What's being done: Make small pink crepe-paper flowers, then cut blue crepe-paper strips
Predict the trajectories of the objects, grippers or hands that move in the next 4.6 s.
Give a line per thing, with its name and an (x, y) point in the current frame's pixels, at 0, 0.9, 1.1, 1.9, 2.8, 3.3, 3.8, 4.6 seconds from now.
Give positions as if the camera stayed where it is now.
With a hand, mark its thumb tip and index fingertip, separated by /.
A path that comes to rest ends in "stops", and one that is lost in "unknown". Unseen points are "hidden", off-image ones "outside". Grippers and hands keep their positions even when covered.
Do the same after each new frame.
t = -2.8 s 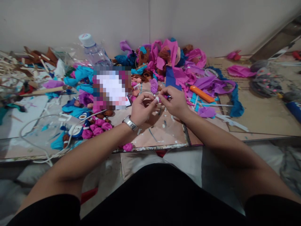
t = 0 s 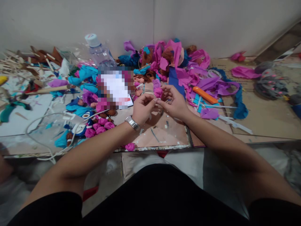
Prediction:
small pink crepe-paper flower: (159, 100) (161, 95) (161, 95) (161, 94) (161, 94) (161, 95) (159, 93) (161, 99)
right hand: (156, 102)/(160, 89) (161, 97)/(165, 92) (160, 98)/(166, 93) (161, 95)/(167, 93) (161, 97)/(166, 94) (162, 97)/(165, 94) (157, 101)/(161, 88) (161, 101)/(158, 94)

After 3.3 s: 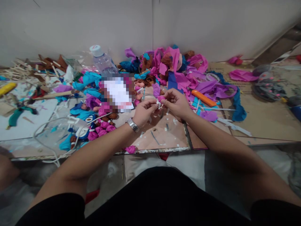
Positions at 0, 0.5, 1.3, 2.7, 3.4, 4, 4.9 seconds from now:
small pink crepe-paper flower: (160, 99) (159, 97) (160, 103) (162, 106) (163, 106) (163, 102) (165, 103)
right hand: (161, 101)/(164, 98) (157, 105)/(161, 93) (160, 105)/(158, 98) (162, 102)/(162, 103) (163, 100)/(163, 102) (163, 99)/(165, 95) (162, 105)/(161, 97)

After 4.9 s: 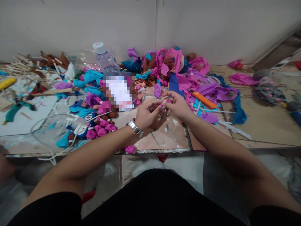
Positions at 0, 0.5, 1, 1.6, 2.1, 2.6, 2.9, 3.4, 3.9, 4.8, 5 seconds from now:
small pink crepe-paper flower: (166, 103) (164, 104) (163, 104) (162, 105) (163, 101) (162, 98) (160, 97) (159, 97) (159, 98) (157, 99) (156, 99)
left hand: (164, 106)/(164, 103) (164, 106)/(160, 101) (164, 110)/(159, 103) (166, 109)/(159, 103) (164, 106)/(158, 101) (162, 103)/(160, 104) (160, 102)/(158, 103) stops
right hand: (163, 105)/(162, 97) (163, 102)/(160, 100) (161, 103)/(161, 101) (160, 102)/(160, 102) (163, 98)/(165, 89) (162, 103)/(162, 97) (160, 103)/(162, 94) (161, 103)/(162, 95) (161, 103)/(163, 94) (158, 105)/(160, 97) (158, 106)/(161, 102)

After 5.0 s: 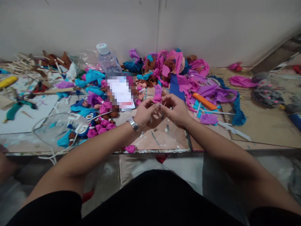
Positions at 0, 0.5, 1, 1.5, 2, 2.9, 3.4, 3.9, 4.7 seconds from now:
small pink crepe-paper flower: (157, 100) (155, 99) (154, 97) (155, 95) (158, 97) (166, 102) stops
left hand: (162, 103)/(158, 103) (159, 101)/(157, 102) (157, 99)/(155, 100) (156, 97)/(155, 102) (156, 98)/(157, 101) (160, 105)/(162, 106) stops
right hand: (159, 106)/(162, 102) (160, 109)/(160, 109) (158, 113)/(159, 112) (157, 115)/(158, 113) (159, 105)/(161, 99) (159, 107)/(162, 102) (160, 106)/(163, 102) (160, 106)/(162, 98) (160, 105)/(161, 98)

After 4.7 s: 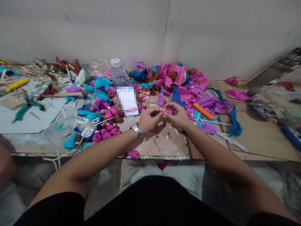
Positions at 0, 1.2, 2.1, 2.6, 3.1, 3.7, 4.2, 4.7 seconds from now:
small pink crepe-paper flower: (168, 112) hidden hidden (151, 98) stops
dark blue crepe-paper strip: (177, 96) (177, 96) (177, 96) (177, 96) (171, 90) (187, 90) (214, 46) (207, 57)
peach crepe-paper strip: hidden hidden hidden hidden hidden hidden (199, 30) (197, 41)
long pink crepe-paper scrap: (185, 94) (185, 94) (185, 94) (185, 94) (185, 94) (185, 94) (226, 4) (222, 22)
left hand: (163, 113)/(164, 112) (167, 120)/(167, 122) (168, 124)/(168, 125) (168, 124)/(169, 126) (169, 124)/(168, 126) (168, 124)/(168, 126) (169, 125)/(168, 126) (168, 122)/(167, 123)
right hand: (163, 113)/(164, 107) (159, 97)/(152, 94) (149, 96)/(139, 95) (176, 79)/(174, 78) (171, 107)/(166, 104) (191, 89)/(185, 87) (223, 53)/(228, 41) unknown

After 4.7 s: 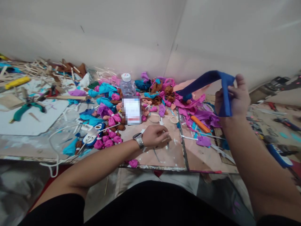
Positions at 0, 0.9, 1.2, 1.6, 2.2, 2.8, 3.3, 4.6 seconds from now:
dark blue crepe-paper strip: (201, 94) (176, 130) (170, 134) (171, 136) (173, 137) (174, 142) (172, 143) (179, 157)
peach crepe-paper strip: (199, 68) (194, 99) (179, 103) (186, 100) (203, 99) stops
long pink crepe-paper scrap: (217, 69) (207, 98) stops
left hand: (169, 134)/(167, 134) (167, 115)/(168, 118) (165, 121)/(162, 112) (167, 131)/(166, 121) (166, 128)/(165, 114) (170, 132)/(171, 119) (168, 135)/(171, 115) (181, 136)/(176, 130)

